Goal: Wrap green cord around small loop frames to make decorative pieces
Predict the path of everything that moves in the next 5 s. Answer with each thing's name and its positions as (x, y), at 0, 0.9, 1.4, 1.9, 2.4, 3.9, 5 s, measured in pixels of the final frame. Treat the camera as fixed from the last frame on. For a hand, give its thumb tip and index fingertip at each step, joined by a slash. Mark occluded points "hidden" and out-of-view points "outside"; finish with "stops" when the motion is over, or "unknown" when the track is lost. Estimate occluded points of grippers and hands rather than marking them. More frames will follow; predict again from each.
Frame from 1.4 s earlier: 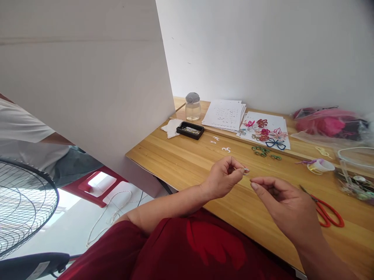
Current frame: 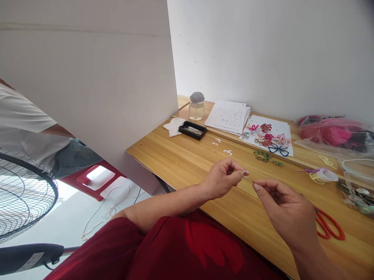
small white loop frame: (246, 173) (248, 178) (246, 175) (251, 187) (246, 178) (252, 173) (252, 173)
thin green cord: (251, 180) (248, 183) (248, 182) (251, 182) (246, 183) (258, 187) (256, 186)
left hand: (249, 172)/(239, 173) (254, 178)/(242, 178) (248, 173)/(241, 175) (253, 189)/(249, 192) (255, 177)/(243, 176) (253, 174)/(250, 176) (261, 165)/(251, 173)
right hand: (255, 185)/(255, 184) (248, 184)/(248, 186) (250, 187)/(249, 188) (253, 179)/(251, 179) (247, 185)/(247, 186) (255, 171)/(253, 169) (255, 169)/(256, 168)

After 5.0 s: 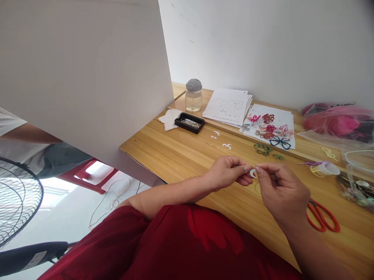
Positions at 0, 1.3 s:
left hand: (264, 165)/(252, 172) (268, 176)/(251, 172)

